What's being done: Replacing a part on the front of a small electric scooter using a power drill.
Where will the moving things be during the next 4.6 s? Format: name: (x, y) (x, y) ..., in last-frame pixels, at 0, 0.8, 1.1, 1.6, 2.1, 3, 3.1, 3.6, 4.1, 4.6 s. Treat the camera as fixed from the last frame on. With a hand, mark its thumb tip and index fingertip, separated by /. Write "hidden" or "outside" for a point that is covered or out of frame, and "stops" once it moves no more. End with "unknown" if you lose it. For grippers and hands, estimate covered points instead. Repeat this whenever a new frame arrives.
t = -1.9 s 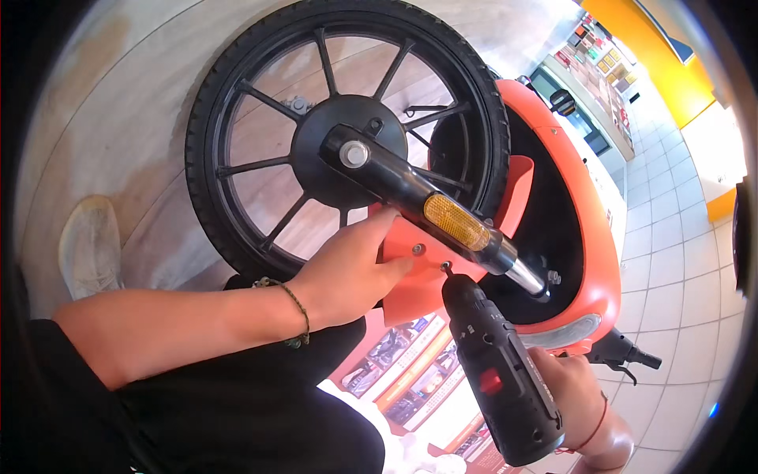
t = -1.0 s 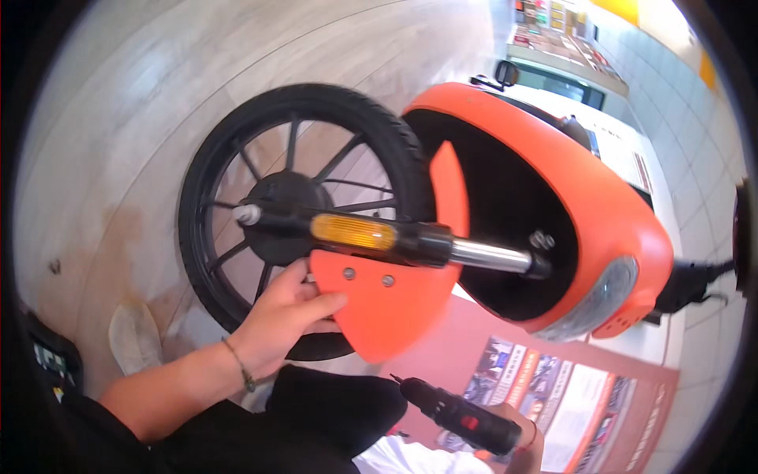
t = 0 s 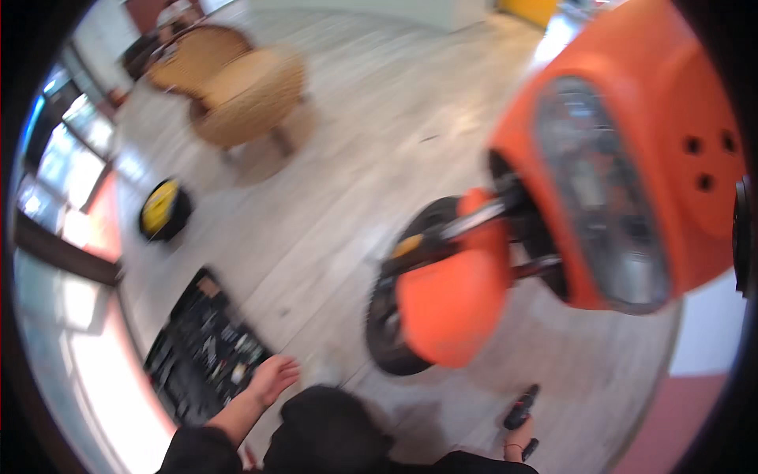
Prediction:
black cordless power drill: (521, 411) (501, 430) stops
black scooter basket with yellow helmet: (165, 210) (165, 210) (165, 210) (165, 210) (165, 210) (165, 210) (165, 210) (141, 219) (60, 289) hidden
left hand: (285, 360)/(290, 360) (289, 315)/(286, 308) (288, 336)/(290, 332) (250, 450)/(264, 452) unknown
right hand: (519, 423)/(525, 415) (535, 438)/(544, 424) (536, 421)/(538, 409) (549, 406)/(549, 399) outside (201, 242)/(217, 234) (176, 235)/(196, 234) (167, 232)/(169, 242) (99, 372)/(126, 389) unknown

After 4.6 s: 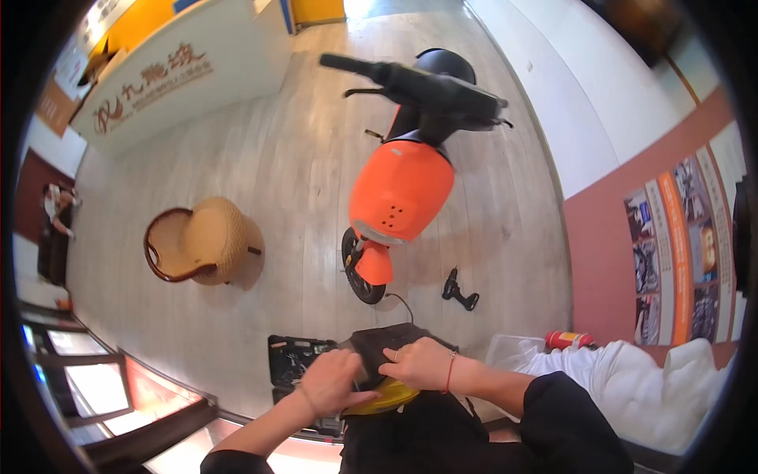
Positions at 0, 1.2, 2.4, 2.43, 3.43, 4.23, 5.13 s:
black scooter basket with yellow helmet: (388, 370) (370, 263) (362, 286) (362, 285) (369, 261) (382, 241) (371, 258)
left hand: (374, 394)/(355, 368) (357, 295)/(353, 286) (339, 257)/(339, 260) (340, 254)/(340, 258) (361, 210)/(350, 215) (362, 244)/(373, 255) (354, 222)/(346, 222)
right hand: (401, 375)/(388, 369) (407, 240)/(403, 232) (411, 294)/(408, 283) (411, 292)/(409, 282) (409, 280)/(414, 274) (364, 250)/(369, 246) (386, 223)/(386, 229)

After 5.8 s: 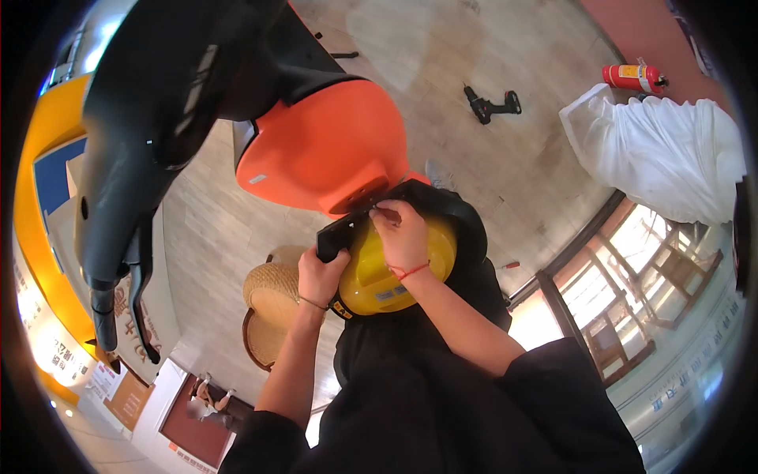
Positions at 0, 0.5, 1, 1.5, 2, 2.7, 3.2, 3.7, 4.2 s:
black scooter basket with yellow helmet: (400, 251) (396, 252) (390, 260) (385, 265) (396, 249) (405, 243) (403, 244) (398, 247) (408, 258)
small metal bolt: (373, 207) (362, 210) (368, 224) (368, 229) (366, 217) (364, 198) (372, 199) hidden hidden
left hand: (344, 252)/(338, 250) (339, 259)/(333, 258) (335, 264)/(329, 264) (327, 264)/(320, 263) (332, 258)/(330, 249) (341, 248)/(339, 242) (345, 246)/(338, 239) (349, 248)/(341, 237) (348, 252)/(343, 243)
right hand: (375, 213)/(378, 207) (367, 215)/(372, 212) (373, 229)/(377, 228) (369, 236)/(374, 235) (364, 223)/(370, 224) (369, 204)/(375, 204) (378, 205)/(384, 203) stops

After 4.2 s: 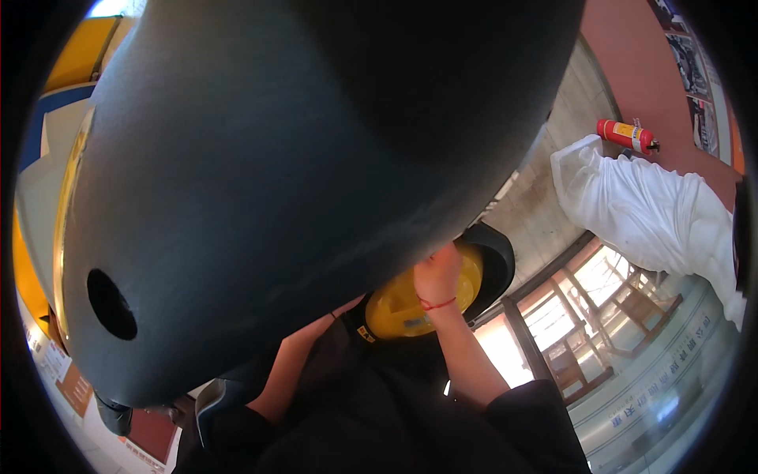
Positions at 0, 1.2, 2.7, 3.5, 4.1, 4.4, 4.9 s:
black scooter basket with yellow helmet: (432, 288) (449, 289) (438, 278) (432, 276) stops
left hand: (365, 275)/(355, 263) (385, 267)/(376, 253) (389, 259)/(375, 256) (383, 255)/(371, 246) (379, 255)/(364, 255) stops
right hand: (415, 236)/(422, 234) (423, 226)/(425, 221) (419, 221)/(415, 226) (419, 219)/(414, 219) (422, 214)/(408, 225) (422, 216)/(413, 223) (425, 213)/(414, 222)

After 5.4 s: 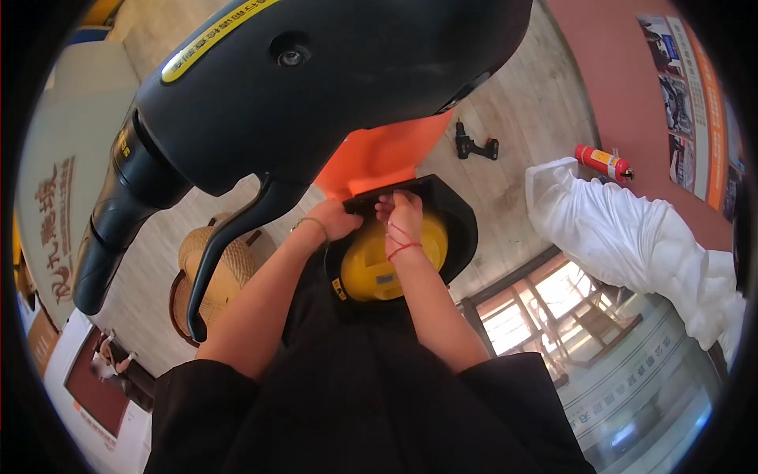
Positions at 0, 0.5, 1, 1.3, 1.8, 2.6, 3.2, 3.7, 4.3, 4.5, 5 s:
left hand: (359, 220)/(346, 220) (356, 220)/(344, 219) (334, 215)/(336, 215) (367, 242)/(373, 243) (358, 235)/(347, 221) unknown
right hand: (405, 190)/(394, 192) (401, 186)/(388, 193) (380, 232)/(378, 236) (359, 267)/(364, 251) (383, 231)/(384, 226) (387, 209)/(386, 208) (388, 201)/(393, 197) stops

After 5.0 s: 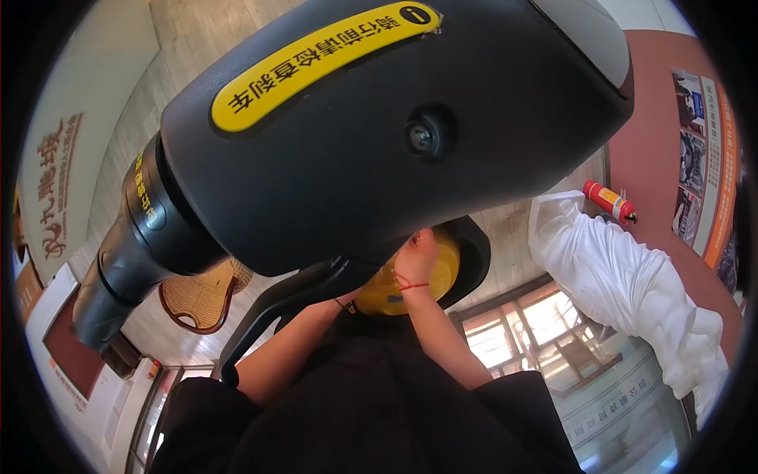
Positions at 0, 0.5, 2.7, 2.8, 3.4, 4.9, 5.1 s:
right hand: (407, 221)/(406, 220) (404, 218)/(395, 224) (396, 213)/(396, 212) (394, 213)/(396, 212) (398, 212)/(393, 213) stops

